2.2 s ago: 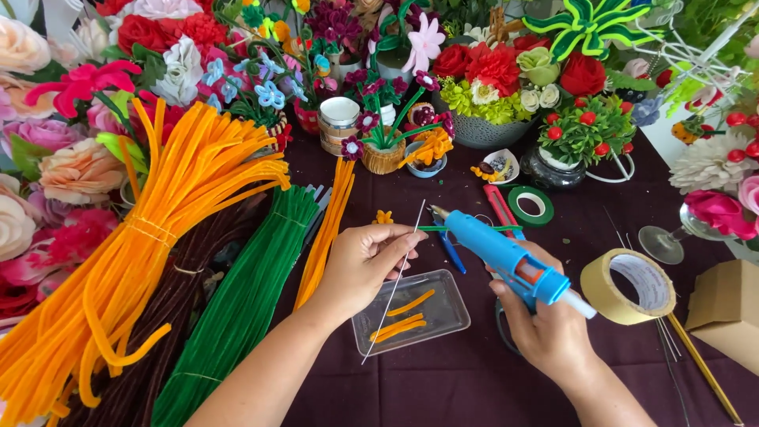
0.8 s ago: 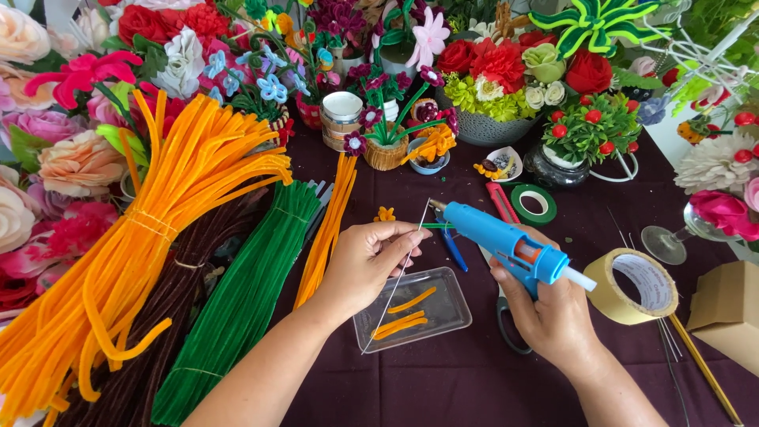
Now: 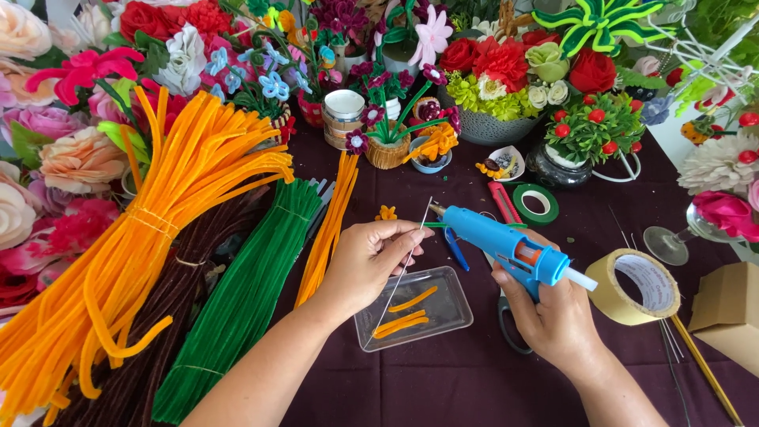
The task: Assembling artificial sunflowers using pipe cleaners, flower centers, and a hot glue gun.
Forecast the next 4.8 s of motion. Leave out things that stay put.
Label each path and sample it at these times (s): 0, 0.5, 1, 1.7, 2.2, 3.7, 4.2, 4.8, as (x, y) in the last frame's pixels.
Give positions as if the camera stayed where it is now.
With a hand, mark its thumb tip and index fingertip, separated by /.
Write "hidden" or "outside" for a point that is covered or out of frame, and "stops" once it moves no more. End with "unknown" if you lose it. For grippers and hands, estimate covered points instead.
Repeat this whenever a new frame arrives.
blue hot glue gun: (508, 247) (512, 243) (511, 248) (650, 242) (662, 269) (644, 267) stops
thin metal wire: (400, 274) (400, 274) (401, 274) (404, 274) (407, 276) (447, 221) (473, 220) (456, 194)
orange pipe-cleaner sunflower with green stem: (432, 224) (432, 224) (432, 224) (432, 224) (432, 224) (412, 210) (407, 202) (395, 210)
left hand: (419, 236)/(432, 233) (418, 236)/(433, 234) (418, 236)/(433, 233) (418, 235)/(436, 235) (419, 237)/(435, 237) (368, 231)/(375, 203) (363, 221)/(376, 208) (359, 220)/(376, 212)
right hand: (499, 277)/(512, 250) (504, 275)/(523, 233) (503, 280)/(517, 247) (655, 260)/(621, 268) (653, 274)/(675, 331) (451, 224)/(443, 216) (454, 220)/(433, 218) (427, 191)/(426, 221)

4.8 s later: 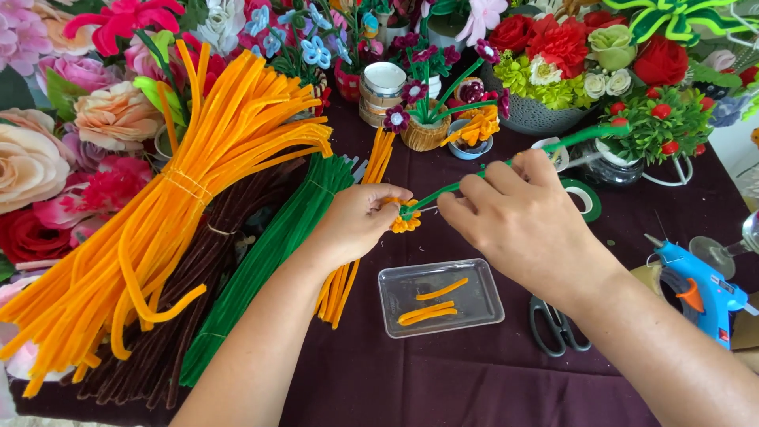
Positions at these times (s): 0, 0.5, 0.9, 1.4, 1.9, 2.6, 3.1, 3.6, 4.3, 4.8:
thin metal wire: (510, 185) (509, 167) (508, 153) (507, 135) (505, 134) hidden hidden hidden hidden hidden
orange pipe-cleaner sunflower with green stem: (433, 197) (412, 205) stops
right hand: (477, 180)/(473, 212) (456, 178)/(463, 210) (445, 184)/(455, 207) (446, 180)/(457, 205) (443, 179)/(456, 202) (438, 183)/(455, 205) (435, 182)/(452, 202) (432, 181)/(452, 196) stops

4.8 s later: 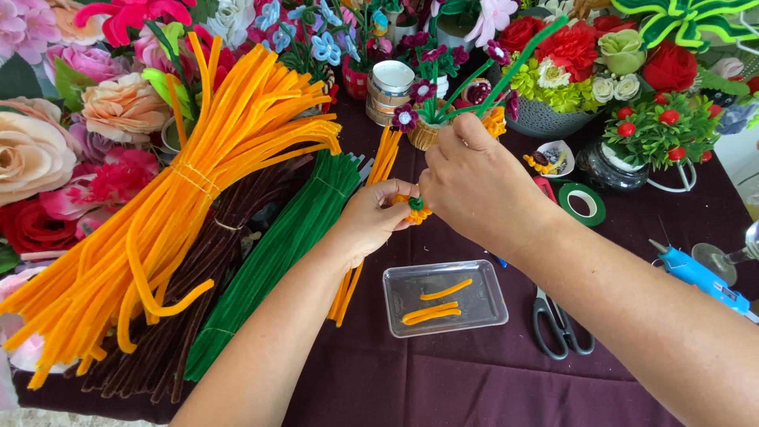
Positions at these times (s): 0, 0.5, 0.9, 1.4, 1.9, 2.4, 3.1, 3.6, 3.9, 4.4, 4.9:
orange pipe-cleaner sunflower with green stem: (416, 205) (416, 207) (426, 216) (422, 222) (423, 221) (425, 222) (424, 223) (438, 194) (440, 190) (443, 187) (446, 186)
left hand: (408, 205)/(423, 196) (409, 208)/(426, 197) (418, 217)/(430, 198) (417, 203)/(428, 191) (414, 203)/(423, 205) (424, 206)/(436, 206) (433, 207)/(438, 203) (440, 211)/(440, 203) stops
right hand: (441, 177)/(459, 188) (444, 179)/(456, 189) (461, 189)/(457, 195) (449, 191)/(451, 198) (452, 189)/(453, 198) (455, 189)/(453, 198) (448, 191)/(449, 199) (462, 153)/(484, 161) (473, 174)/(484, 154) (448, 179)/(453, 175) (455, 179)/(459, 175)

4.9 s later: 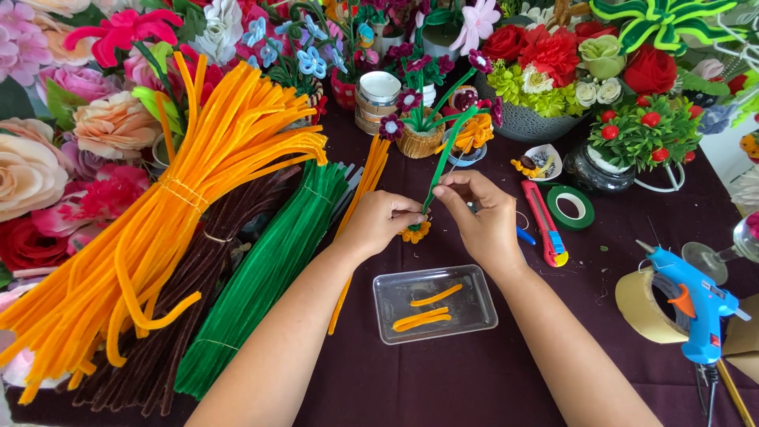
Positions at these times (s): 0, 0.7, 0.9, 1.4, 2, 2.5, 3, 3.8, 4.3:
left hand: (426, 217)/(428, 206) (424, 217)/(431, 211) (424, 217)/(431, 212) (423, 217)/(429, 210) (425, 209)/(430, 202) (425, 211)/(428, 205) (420, 214)/(425, 206) (430, 220)/(429, 215) (430, 195)/(432, 197)
right hand: (437, 188)/(441, 184) (433, 192)/(421, 159) (434, 191)/(424, 172) (436, 182)/(435, 173) (435, 183)/(431, 173) (431, 185)/(428, 174) (429, 184)/(425, 174) (433, 183)/(431, 178) (449, 172)/(446, 157)

